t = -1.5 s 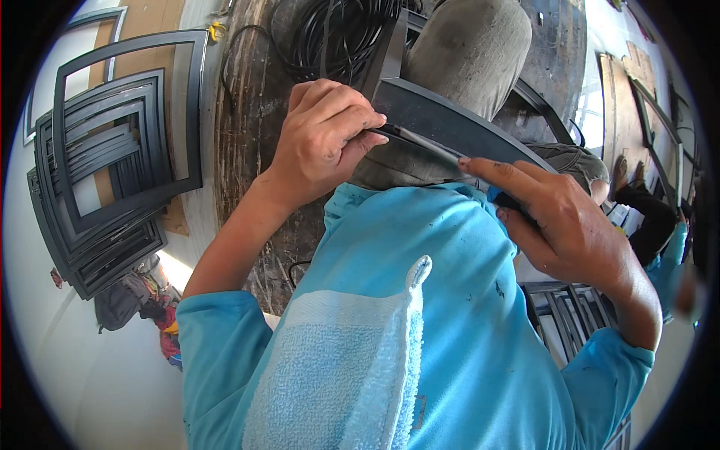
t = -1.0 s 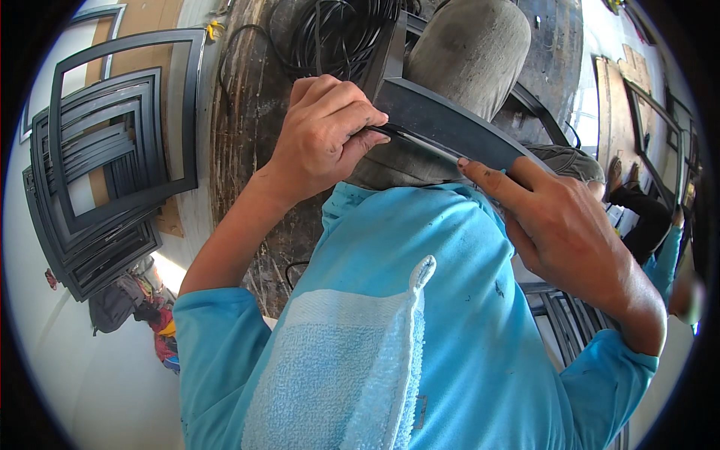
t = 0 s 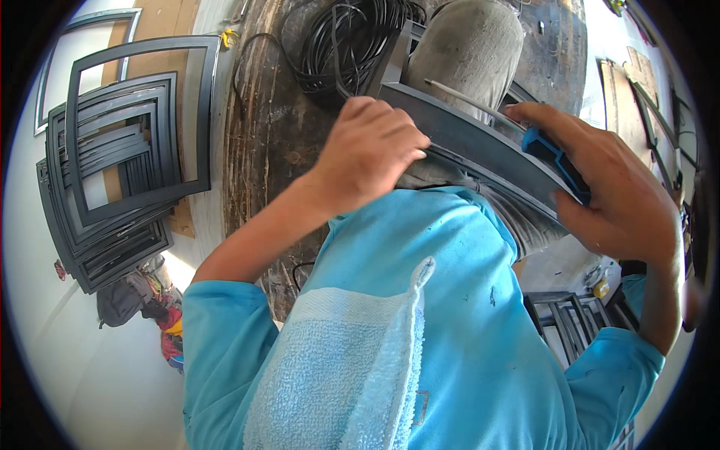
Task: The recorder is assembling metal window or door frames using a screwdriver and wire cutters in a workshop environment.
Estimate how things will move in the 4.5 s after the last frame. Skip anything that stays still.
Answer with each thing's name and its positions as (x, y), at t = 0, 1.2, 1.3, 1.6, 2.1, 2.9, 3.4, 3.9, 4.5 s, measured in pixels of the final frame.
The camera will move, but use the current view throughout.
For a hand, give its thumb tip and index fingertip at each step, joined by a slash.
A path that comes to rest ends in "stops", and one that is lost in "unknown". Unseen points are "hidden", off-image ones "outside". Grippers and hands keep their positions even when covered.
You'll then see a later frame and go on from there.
blue and black screwdriver: (526, 137) (474, 167) (472, 165) (451, 145) (539, 158) (472, 158) (432, 151) (518, 146) (462, 156)
dark gray metal window frame: (472, 137) (443, 120) (441, 120) (418, 113) (470, 148) (435, 119) (409, 112) (461, 142) (426, 117)
left hand: (411, 154)/(416, 146) (358, 122)/(372, 117) (358, 127)/(372, 121) (368, 142)/(375, 129) (404, 153)/(408, 145) (357, 135)/(367, 124) (348, 136)/(359, 124) (393, 150)/(403, 146) (349, 140)/(357, 120)
right hand: (572, 184)/(526, 115) (536, 210)/(496, 153) (535, 203)/(491, 151) (513, 165)/(457, 124) (591, 200)/(555, 142) (530, 188)/(489, 141) (499, 182)/(449, 139) (581, 179)/(545, 122) (517, 185)/(475, 138)

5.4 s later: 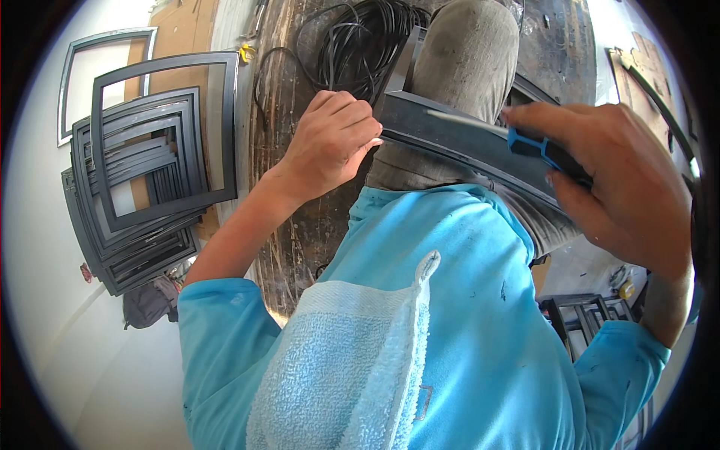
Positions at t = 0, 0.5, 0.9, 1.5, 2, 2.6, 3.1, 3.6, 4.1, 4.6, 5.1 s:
blue and black screwdriver: (515, 138) (474, 159) (448, 154) (441, 153) (389, 134) (518, 158) (438, 148) (452, 151) (517, 176) (535, 181) (553, 189)
dark gray metal window frame: (467, 141) (437, 118) (429, 117) (430, 117) (413, 110) (479, 134) (537, 177) (538, 177) (532, 168) (554, 178) (566, 182)
black rubber seal strip: (360, 51) (363, 51) (355, 51) (352, 55) (356, 52) (381, 52) (366, 112) (368, 112) (446, 150) (516, 186) (542, 198)
left hand: (376, 141)/(375, 134) (370, 139)/(372, 121) (363, 139)/(367, 120) (366, 137)/(368, 121) (360, 138)/(361, 128) (406, 150)/(411, 142) (376, 135)/(385, 131) (386, 139)/(396, 134) (476, 169)/(486, 169) (509, 184)/(518, 183) (535, 194)/(541, 193)
right hand: (570, 168)/(531, 120) (536, 183)/(497, 139) (502, 183)/(459, 142) (502, 183)/(454, 135) (462, 145)/(415, 121) (544, 184)/(532, 145) (457, 174)/(461, 171) (468, 172)/(471, 172) (527, 204)/(533, 195) (538, 209)/(548, 200) (554, 219)/(563, 208)

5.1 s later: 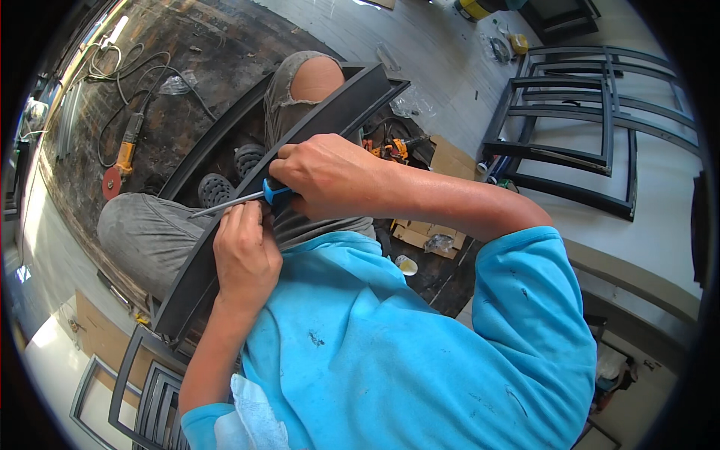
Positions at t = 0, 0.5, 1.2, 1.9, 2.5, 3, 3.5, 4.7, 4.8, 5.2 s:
blue and black screwdriver: (266, 192) (313, 139) (358, 103) (417, 66) (224, 82) (152, 254) (137, 279) (163, 272) (119, 234) (457, 57)
dark gray metal window frame: (264, 169) (251, 182) (265, 181) (278, 175) (227, 242) (229, 241) (245, 225) (271, 190) (237, 246) (266, 174)
black rubber seal strip: (270, 211) (315, 163) (364, 129) (390, 95) (174, 344) (185, 337) (185, 333) (193, 331) (195, 322) hidden
left hand: (260, 222)/(262, 213) (301, 175)/(302, 168) (349, 137)/(349, 132) (370, 115)/(366, 110) (175, 352)/(166, 344) (189, 346)/(178, 339) (193, 339)/(180, 336) (197, 333)/(188, 329) (194, 336)/(187, 331) (176, 333)/(170, 329)
right hand: (305, 195)/(297, 177) (340, 152)/(335, 137) (379, 119)/(372, 103) (412, 79)/(408, 72) (185, 121)/(196, 120) (130, 301)/(130, 283) (133, 332)/(123, 316) (150, 319)/(141, 300) (103, 304)/(90, 274) (493, 38)/(493, 37)

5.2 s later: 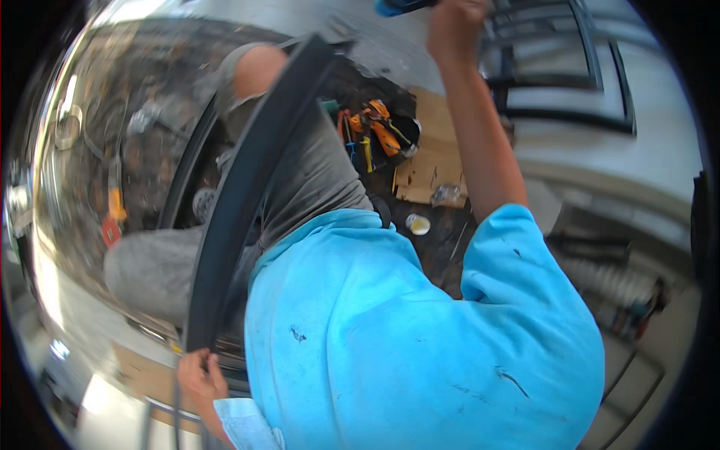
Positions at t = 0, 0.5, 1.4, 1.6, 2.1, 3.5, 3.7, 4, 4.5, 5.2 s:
blue and black screwdriver: (399, 6) (330, 126) (319, 135) hidden hidden hidden hidden hidden hidden hidden
dark gray metal window frame: (242, 186) (255, 158) (253, 160) (253, 160) (253, 160) (239, 180) (239, 178) (241, 175) (233, 180) (225, 155)
yellow and blue handled cutters: hidden hidden (367, 164) (376, 148) (362, 84) (346, 64) (349, 63) (349, 55) (321, 27) outside
left hand: (212, 358)/(206, 355) (208, 364)/(197, 355) (185, 357)/(173, 348) (165, 338)/(152, 327) (156, 316)/(153, 315) (178, 281)/(179, 276) (173, 274)/(174, 269) (156, 254)/(160, 248) (161, 279)/(168, 274) (170, 310)/(185, 306)
right hand: outside (328, 136)/(338, 124) (358, 156)/(384, 121) (365, 146)/(383, 119) (343, 81)/(341, 74) (330, 63)/(322, 73) (331, 62)/(321, 71) (329, 56)/(321, 60) (303, 31)/(298, 29) (253, 5)/(250, 13)

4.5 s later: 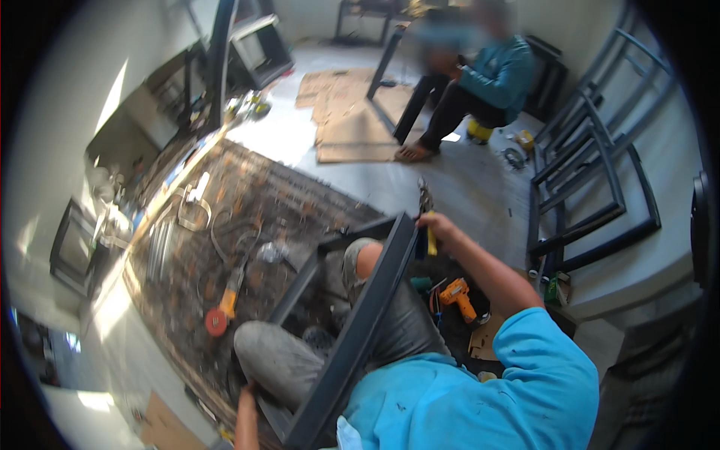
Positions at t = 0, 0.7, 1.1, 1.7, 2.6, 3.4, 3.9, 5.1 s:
dark gray metal window frame: (354, 321) (354, 301) (345, 305) (381, 317) (370, 313) (363, 312) stops
black rubber seal strip: hidden hidden hidden (362, 405) (399, 393) (390, 398) (390, 393) (288, 442)
yellow and blue handled cutters: (426, 222) (389, 189) (376, 195) (451, 239) hidden (508, 408) (500, 417) (545, 308)
left hand: (252, 372)/(258, 371) (262, 393)/(273, 397) (263, 387)/(279, 393) (298, 428)/(280, 410) (408, 401)/(409, 389) (405, 399)/(406, 391) (400, 402)/(406, 391) outside/(292, 440)
right hand: (414, 222)/(410, 219) (378, 192)/(376, 198) (363, 190)/(364, 194) (447, 245)/(439, 243) unknown

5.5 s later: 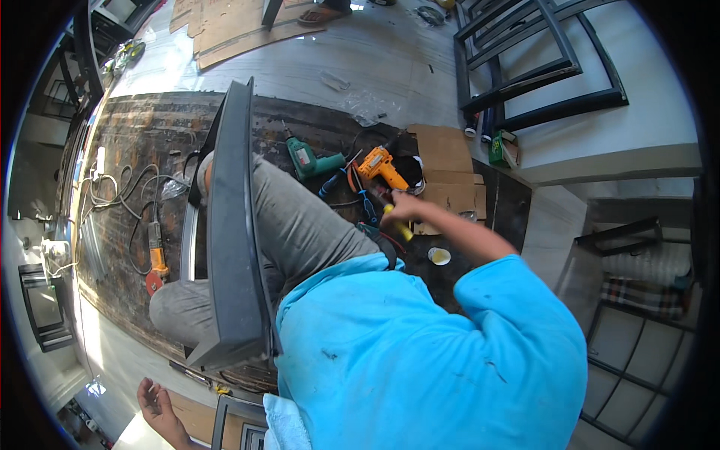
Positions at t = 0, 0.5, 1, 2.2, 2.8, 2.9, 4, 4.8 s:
yellow and blue handled cutters: (389, 209) (364, 217) (368, 227) hidden hidden hidden hidden hidden
black, orange and white cloth: (409, 172) (409, 172) (404, 169) (270, 33) (38, 162) (50, 143) (80, 113) (350, 118)
left hand: (158, 389)/(144, 378) (110, 363)/(114, 318) (111, 340)/(125, 300) (78, 220)/(144, 147) (58, 131)/(93, 98) (50, 134)/(98, 74) (77, 98)/(133, 60) (139, 269)/(124, 232)
right hand: (383, 224)/(392, 201) (365, 231)/(379, 201) (405, 180)/(411, 172) (329, 39)/(315, 28) (79, 111)/(64, 113) (90, 118)/(81, 99) (108, 112)/(105, 85) (352, 93)/(358, 110)

